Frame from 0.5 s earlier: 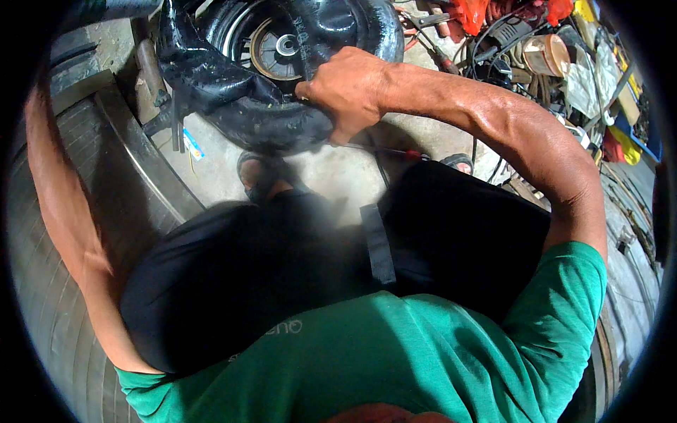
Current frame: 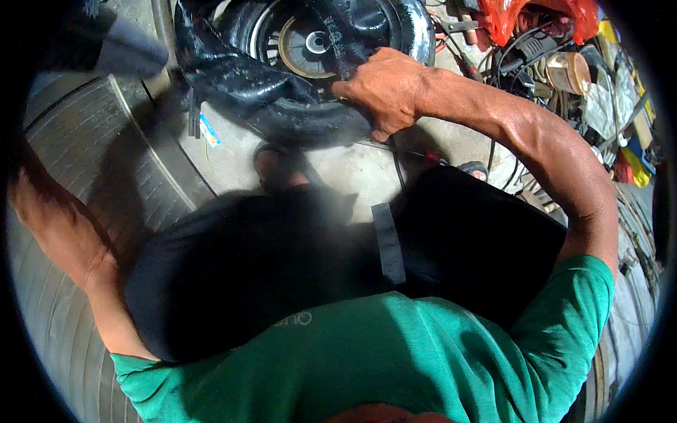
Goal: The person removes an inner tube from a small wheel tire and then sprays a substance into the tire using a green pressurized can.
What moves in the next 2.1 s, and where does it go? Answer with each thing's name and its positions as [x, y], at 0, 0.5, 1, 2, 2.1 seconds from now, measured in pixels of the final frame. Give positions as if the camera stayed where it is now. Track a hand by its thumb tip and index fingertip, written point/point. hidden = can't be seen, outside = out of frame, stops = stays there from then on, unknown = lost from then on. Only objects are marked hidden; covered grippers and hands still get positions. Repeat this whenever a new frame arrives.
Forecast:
green spray can: [93, 42] [108, 128] [190, 165] [170, 288] [170, 297]
small wheel with black tire and inner tube: [307, 51] [301, 2] outside outside outside
right hand: [380, 126]/[355, 92] [352, 74]/[333, 33] [376, 45]/[349, 6] [377, 55]/[351, 13] [376, 54]/[351, 13]

